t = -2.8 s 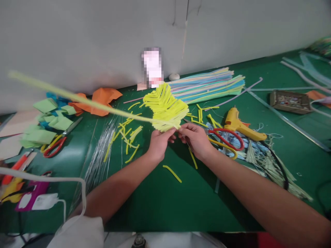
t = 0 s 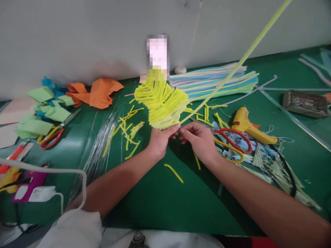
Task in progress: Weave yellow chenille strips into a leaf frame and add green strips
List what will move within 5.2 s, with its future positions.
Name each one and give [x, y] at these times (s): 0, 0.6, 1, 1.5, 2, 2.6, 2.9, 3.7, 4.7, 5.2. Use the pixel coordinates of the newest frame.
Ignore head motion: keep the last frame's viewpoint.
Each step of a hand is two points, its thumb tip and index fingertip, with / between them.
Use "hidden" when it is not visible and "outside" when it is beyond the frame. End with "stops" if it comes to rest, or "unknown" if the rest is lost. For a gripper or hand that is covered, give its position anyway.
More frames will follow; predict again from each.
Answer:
long pale green chenille strip: [237, 68] [246, 70] [222, 94] [252, 146] [251, 127] [251, 111] [238, 106] [222, 114] [233, 104] [205, 109]
left hand: [181, 126]/[177, 124] [181, 126]/[177, 125] [181, 127]/[177, 125] [179, 127]/[176, 127] [181, 126]/[176, 125] [180, 125]/[175, 127] [178, 126]/[173, 131] [181, 124]/[177, 126] [180, 124]/[173, 124] [183, 126]/[177, 125]
right hand: [179, 129]/[181, 133] [179, 129]/[182, 133] [178, 130]/[181, 134] [178, 130]/[180, 134] [177, 130]/[180, 134] [176, 130]/[179, 135] [175, 131]/[179, 136] [177, 130]/[181, 134] [182, 131]/[185, 127] [182, 132]/[180, 125]

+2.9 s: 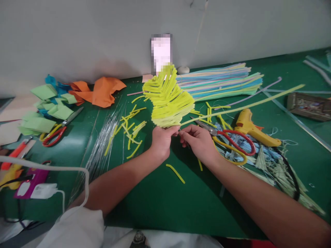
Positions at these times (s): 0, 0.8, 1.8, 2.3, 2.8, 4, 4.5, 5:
yellow woven chenille leaf: [168, 98] [165, 99] [162, 101] [165, 100] [159, 95] [155, 99] [240, 54] [216, 66]
long pale green chenille strip: [243, 107] [226, 115] [238, 106] [209, 110] [212, 109] [223, 108] [188, 125] [132, 119]
left hand: [181, 126]/[176, 131] [184, 125]/[180, 126] [183, 125]/[176, 124] [186, 127]/[180, 125] [190, 131]/[182, 120] [190, 129]/[192, 125] [189, 130]/[197, 125] [182, 124]/[191, 121]
right hand: [177, 131]/[181, 136] [180, 130]/[183, 135] [185, 132]/[188, 127] [185, 132]/[184, 125] [190, 132]/[190, 127] [191, 139]/[189, 136] [195, 134]/[190, 134] [196, 128]/[194, 129]

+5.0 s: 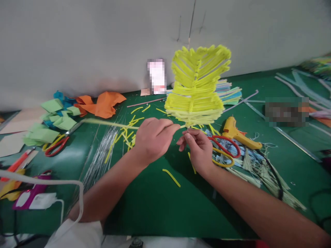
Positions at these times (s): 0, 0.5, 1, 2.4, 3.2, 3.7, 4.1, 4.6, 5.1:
yellow woven chenille leaf: [197, 86] [183, 95] [173, 101] [168, 118] [168, 122] [167, 122] [167, 123] [163, 121] [169, 116]
long pale green chenille strip: [132, 127] [173, 130] [164, 144] [155, 153] [140, 164] [152, 158] [163, 190] [223, 80] [250, 122]
left hand: [173, 131]/[180, 128] [178, 133]/[176, 131] [180, 131]/[177, 130] [176, 137]/[177, 138] [163, 145]/[171, 146] [167, 141]/[174, 138] [175, 146]/[177, 146] [181, 135]/[183, 135] [176, 132]/[175, 139]
right hand: [186, 134]/[185, 135] [182, 133]/[180, 135] [176, 136]/[177, 140] [175, 134]/[176, 140] [175, 140]/[177, 142] [178, 137]/[182, 140] [178, 139]/[182, 143] [175, 140]/[180, 144] [180, 133]/[179, 136]

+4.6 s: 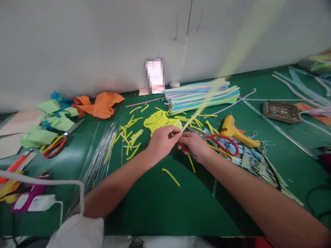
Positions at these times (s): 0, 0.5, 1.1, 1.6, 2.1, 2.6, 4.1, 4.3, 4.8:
yellow woven chenille leaf: [161, 121] [168, 115] [164, 120] [162, 118] stops
long pale green chenille strip: [220, 79] [247, 120] [186, 77] [243, 103] [223, 112] [231, 100] [242, 108] [236, 115] [213, 116]
left hand: [180, 135]/[182, 134] [175, 132]/[173, 139] [176, 133]/[176, 138] [178, 134]/[176, 137] [178, 136]/[175, 135] [178, 136]/[174, 137] [176, 133]/[174, 132] [176, 132]/[173, 134] [174, 131]/[172, 131]
right hand: [173, 140]/[178, 144] [179, 133]/[178, 136] [177, 134]/[177, 138] [180, 134]/[180, 138] [179, 136]/[184, 141] [178, 137]/[179, 142] [181, 131]/[182, 132] stops

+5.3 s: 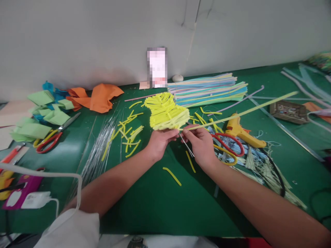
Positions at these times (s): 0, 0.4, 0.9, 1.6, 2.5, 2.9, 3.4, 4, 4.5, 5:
yellow woven chenille leaf: [166, 112] [164, 106] [159, 103] [162, 97] [180, 80] [219, 71] [224, 71] [177, 106] [174, 110] [168, 112]
long pale green chenille strip: [241, 114] [256, 122] [227, 124] [228, 126] [155, 125] [181, 126] [138, 124] [171, 130] [169, 134] [130, 143]
left hand: [181, 130]/[177, 129] [180, 131]/[176, 126] [180, 130]/[174, 120] [179, 129]/[177, 128] [186, 135]/[186, 131] [180, 129]/[183, 125] [177, 129]/[183, 126] [180, 130]/[180, 136] [175, 135]/[174, 140] [173, 135]/[170, 141]
right hand: [183, 129]/[185, 130] [185, 129]/[185, 130] [183, 129]/[184, 133] [179, 137]/[178, 136] [187, 138]/[183, 140] [195, 130]/[197, 132] [198, 128]/[200, 130] [183, 130]/[184, 131] [180, 130]/[179, 133] [177, 133]/[180, 137]

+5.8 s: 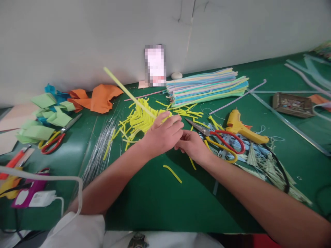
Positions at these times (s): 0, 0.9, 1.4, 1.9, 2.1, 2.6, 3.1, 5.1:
yellow woven chenille leaf: [145, 117] [167, 104] [167, 109] [162, 103] [159, 100] [166, 98] stops
long pale green chenille strip: [134, 99] [195, 57] [162, 75] [253, 111] [252, 128] [252, 108] [253, 85] [224, 183]
left hand: [177, 132]/[179, 138] [180, 127]/[177, 126] [178, 128]/[177, 126] [178, 126]/[175, 123] [177, 125]/[173, 120] [180, 127]/[178, 126] [179, 127]/[178, 126] [176, 122]/[174, 128]
right hand: [175, 143]/[176, 144] [179, 128]/[182, 134] [175, 129]/[179, 130] [185, 124]/[183, 125] [182, 126]/[181, 125] [179, 128]/[178, 131] [179, 127]/[181, 132] [173, 131]/[176, 138]

